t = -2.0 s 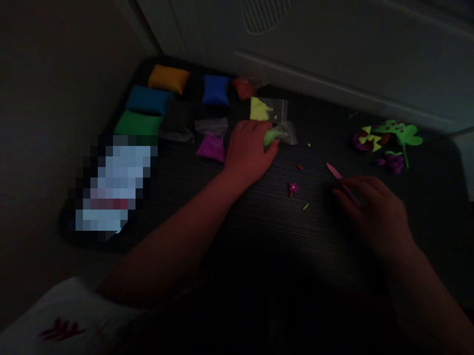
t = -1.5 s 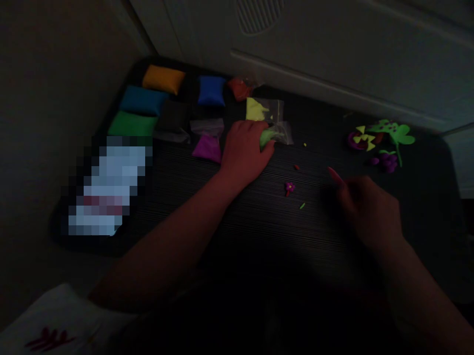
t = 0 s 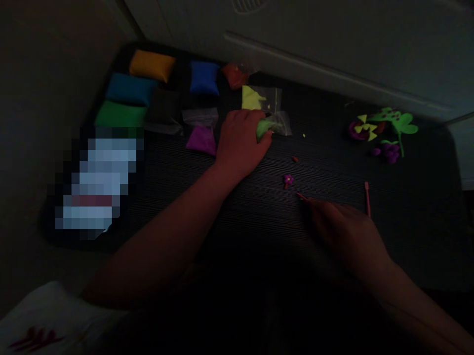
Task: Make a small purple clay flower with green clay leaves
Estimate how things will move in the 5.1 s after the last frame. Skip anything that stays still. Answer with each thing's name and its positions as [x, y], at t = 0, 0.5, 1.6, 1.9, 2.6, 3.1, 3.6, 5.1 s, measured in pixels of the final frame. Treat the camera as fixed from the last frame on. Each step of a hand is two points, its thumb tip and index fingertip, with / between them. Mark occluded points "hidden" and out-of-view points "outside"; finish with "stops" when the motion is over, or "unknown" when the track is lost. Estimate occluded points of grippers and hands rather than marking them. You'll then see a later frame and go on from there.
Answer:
pink plastic clay knife: [311, 202] [312, 202] [324, 170] stops
small green clay leaf piece: [301, 199] [301, 199] [302, 202] [305, 193] [322, 181] hidden hidden [311, 189]
left hand: [270, 133]/[269, 119] [269, 133]/[267, 120] [269, 133]/[268, 119] [271, 132]/[271, 110] [318, 188]/[322, 176] [311, 181]/[313, 177] [304, 194]/[308, 191] [296, 169]/[303, 165]
right hand: [315, 218]/[307, 206] [318, 216]/[311, 203] [312, 204]/[299, 198] [317, 200]/[306, 193] [332, 188]/[324, 176] [327, 183]/[320, 174] [321, 196]/[316, 183] [325, 204]/[318, 188]

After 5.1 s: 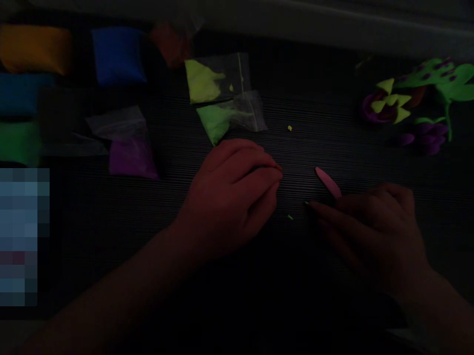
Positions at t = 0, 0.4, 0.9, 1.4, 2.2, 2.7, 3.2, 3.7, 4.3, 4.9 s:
small green clay leaf piece: [307, 203] [306, 203] [307, 205] [307, 203] [346, 231] [336, 245] [337, 244] [347, 266] [346, 262] [344, 262]
left hand: [276, 190]/[287, 182] [275, 192]/[285, 181] [277, 189]/[286, 185] [277, 190]/[285, 182] [321, 235]/[331, 223] [330, 247]/[340, 243] [327, 247]/[336, 248] [331, 289]/[348, 285] [324, 284]/[340, 276] [326, 262]/[338, 267]
right hand: [326, 226]/[316, 208] [325, 229]/[314, 209] [324, 227]/[312, 211] [324, 227]/[311, 209] [348, 248]/[342, 234] [340, 253]/[337, 247] [343, 250]/[337, 239] [342, 272]/[335, 256] [340, 271]/[335, 261] [346, 262]/[341, 256]

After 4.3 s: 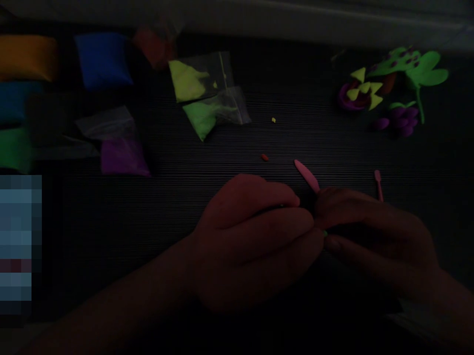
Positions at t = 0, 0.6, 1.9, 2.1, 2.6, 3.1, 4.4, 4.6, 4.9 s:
small green clay leaf piece: [325, 234] [324, 235] [263, 203] [262, 204] [261, 203] [262, 203] hidden hidden [263, 198]
left hand: [305, 253]/[318, 245] [307, 235]/[318, 238] [244, 203]/[245, 203] [245, 202]/[248, 204] [249, 206]/[252, 202] [250, 205]/[253, 202] [253, 207]/[257, 203] [254, 205]/[260, 193] [255, 207]/[264, 176]
right hand: [323, 246]/[316, 234] [329, 237]/[320, 229] [275, 205]/[269, 201] stops

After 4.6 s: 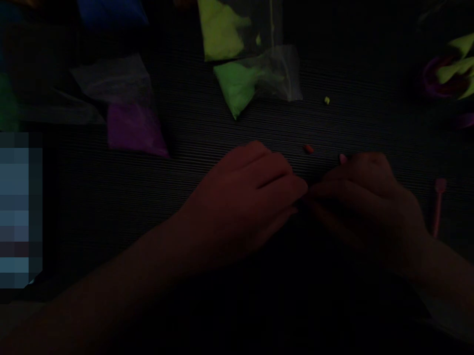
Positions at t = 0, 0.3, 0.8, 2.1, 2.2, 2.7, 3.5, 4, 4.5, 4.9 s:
small purple clay flower: hidden hidden hidden [296, 184] [296, 183] [296, 181] [295, 185] [297, 193] stops
small green clay leaf piece: hidden [298, 196] [299, 198] [302, 201] [302, 201] [315, 180] hidden hidden hidden hidden
left hand: [292, 205]/[300, 191] [292, 206]/[310, 172] [292, 203]/[309, 181] [286, 200]/[293, 201] [286, 201]/[294, 201] [292, 202]/[282, 188] [286, 194]/[282, 185] [288, 200]/[283, 190] [288, 203]/[284, 192] [291, 202]/[290, 189]
right hand: [312, 204]/[308, 198] [312, 202]/[308, 197] [312, 203]/[307, 198] [314, 206]/[310, 201] [315, 207]/[309, 201] [325, 192]/[323, 182] [309, 195]/[297, 175] [308, 208]/[301, 180] [306, 206]/[303, 182] [308, 204]/[305, 186]

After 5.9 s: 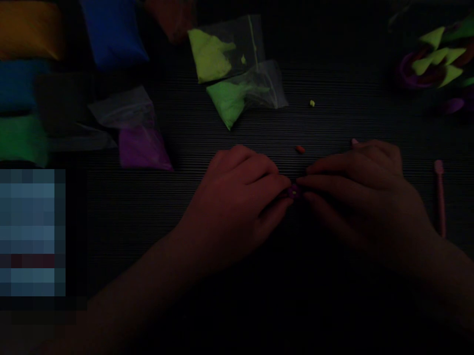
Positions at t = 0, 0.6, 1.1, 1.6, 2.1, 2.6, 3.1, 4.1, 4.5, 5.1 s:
small purple clay flower: [293, 191] [292, 194] [295, 195] [293, 196] [296, 194] [300, 197] [310, 199] [315, 203] [315, 200] [316, 197]
left hand: [289, 201]/[288, 188] [288, 195]/[287, 189] [288, 196]/[288, 188] [288, 194]/[288, 188] [287, 191]/[290, 182] [298, 203]/[295, 198] [299, 197]/[304, 195] [311, 206]/[310, 202] [307, 199]/[307, 194] [309, 202]/[318, 191]
right hand: [311, 199]/[302, 184] [306, 194]/[300, 186] [302, 205]/[299, 186] [302, 203]/[298, 188] [300, 205]/[300, 186] [310, 216]/[301, 196] [326, 221]/[321, 192] [326, 222]/[319, 196] [317, 228]/[323, 186] [326, 220]/[325, 200]

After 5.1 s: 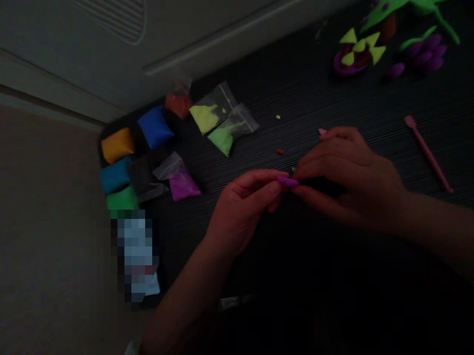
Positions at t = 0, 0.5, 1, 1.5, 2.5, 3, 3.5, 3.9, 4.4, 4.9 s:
small purple clay flower: [287, 181] [283, 183] [283, 186] [283, 186] [284, 188] [282, 185] [282, 186] [273, 179] [280, 184] [273, 178]
left hand: [281, 186]/[285, 177] [290, 192]/[287, 177] [289, 195]/[286, 181] [291, 195]/[287, 183] [292, 196]/[291, 185] [290, 195]/[287, 182] [288, 195]/[286, 182] [276, 187]/[275, 176] [274, 191]/[282, 179] [264, 190]/[269, 175]

